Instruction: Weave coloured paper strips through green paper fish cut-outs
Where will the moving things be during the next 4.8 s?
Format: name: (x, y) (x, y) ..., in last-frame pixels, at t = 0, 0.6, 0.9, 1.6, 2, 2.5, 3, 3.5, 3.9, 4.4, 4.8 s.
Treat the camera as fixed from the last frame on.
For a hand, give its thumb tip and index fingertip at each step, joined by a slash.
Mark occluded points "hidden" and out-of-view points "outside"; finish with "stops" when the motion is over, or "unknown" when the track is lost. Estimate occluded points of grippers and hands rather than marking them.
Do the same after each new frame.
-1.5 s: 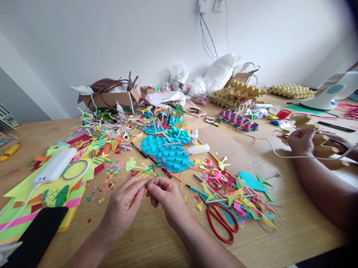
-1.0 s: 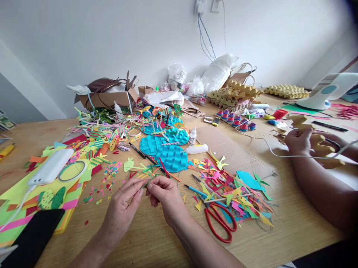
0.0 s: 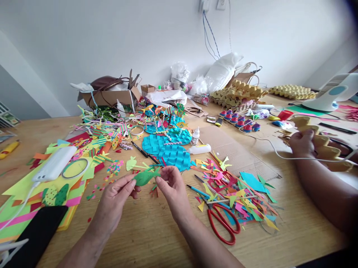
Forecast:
green paper fish with pink and yellow stripes: (145, 177) (146, 184) (145, 192) (139, 181) (145, 186) (146, 187) (146, 189) (144, 192) (145, 196) (144, 200) (145, 196)
left hand: (137, 182)/(141, 177) (141, 186)/(145, 177) (132, 188)/(137, 190) (134, 182)/(135, 172) (141, 189)/(144, 178) (140, 190)/(146, 180) (143, 192)/(146, 180) (143, 190)/(144, 185) (144, 194)/(145, 193) (142, 193)/(142, 198) (139, 186)/(141, 179)
right hand: (156, 178)/(160, 175) (150, 187)/(151, 188) (151, 189)/(144, 191) (142, 199)/(142, 183) (143, 192)/(143, 184) (145, 191)/(142, 184) (145, 188)/(142, 187) (143, 192)/(145, 192) (144, 191)/(149, 197) (145, 193)/(146, 199) (148, 192)/(145, 193)

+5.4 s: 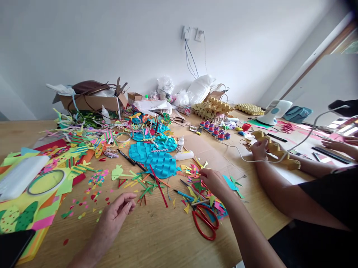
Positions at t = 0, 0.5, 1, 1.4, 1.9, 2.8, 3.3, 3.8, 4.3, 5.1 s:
light green paper fish: (116, 173) (116, 173) (116, 173) (116, 173) (116, 173) (115, 161) (135, 197) (135, 221) (134, 228) (131, 222)
left hand: (136, 202)/(136, 199) (138, 209)/(134, 219) (137, 210)/(136, 217) (135, 211)/(135, 216) (117, 172)/(118, 169) (122, 161)/(120, 158) (137, 202)/(149, 182) (130, 228)/(146, 208) (127, 235)/(139, 232) (123, 249)/(136, 227)
right hand: (202, 175)/(197, 175) (166, 193)/(164, 198) (156, 213)/(155, 218) (158, 219)/(154, 222) (149, 230)/(144, 236) (147, 226)/(143, 231) (152, 200)/(148, 198) (147, 218)/(145, 219) (146, 204)/(139, 208) (162, 206)/(157, 204)

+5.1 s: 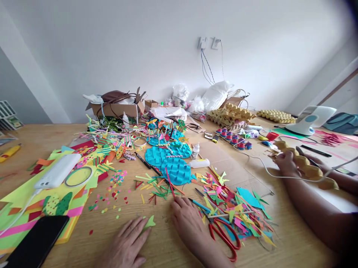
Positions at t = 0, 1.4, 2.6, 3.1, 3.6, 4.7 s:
white glue bottle with yellow label: (200, 163) (200, 163) (198, 160) (191, 172) (167, 191) (160, 220)
left hand: (137, 251)/(151, 231) (137, 223)/(147, 219) (135, 234)/(148, 219) (132, 235)/(144, 216) (111, 198)/(130, 191) (149, 208)/(155, 201)
right hand: (177, 213)/(171, 210) (156, 225)/(150, 222) (203, 164)/(199, 157) (188, 180)/(187, 171) (163, 199)/(164, 189) (157, 242)/(164, 210)

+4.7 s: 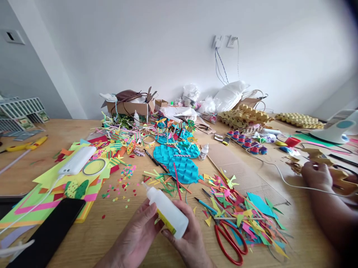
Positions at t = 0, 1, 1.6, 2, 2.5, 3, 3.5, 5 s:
white glue bottle with yellow label: (167, 212) (159, 199) (155, 200) (154, 200) (151, 202) (157, 198) (154, 199) (149, 201)
left hand: (158, 200)/(163, 194) (139, 233)/(149, 227) (140, 234)/(150, 225) (141, 234)/(150, 225) stops
right hand: (163, 231)/(171, 203) (153, 211)/(158, 199) (148, 209)/(154, 200) (148, 209)/(153, 202) (144, 214)/(149, 202) (148, 210)/(153, 198) (145, 211)/(151, 200) (142, 211)/(147, 202)

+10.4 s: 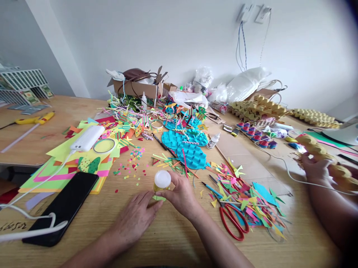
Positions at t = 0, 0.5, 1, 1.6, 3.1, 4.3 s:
white glue bottle with yellow label: (162, 182) (176, 175) (175, 177) (175, 179) (165, 183) (162, 186)
left hand: (152, 210)/(161, 203) (150, 210)/(161, 203) (149, 210)/(161, 203) (149, 211)/(159, 203) (148, 194)/(157, 199) (149, 194)/(158, 198)
right hand: (154, 188)/(160, 184) (166, 183)/(169, 174) (166, 186)/(169, 173) (165, 187)/(169, 177) (157, 195)/(159, 177) (157, 196)/(159, 184)

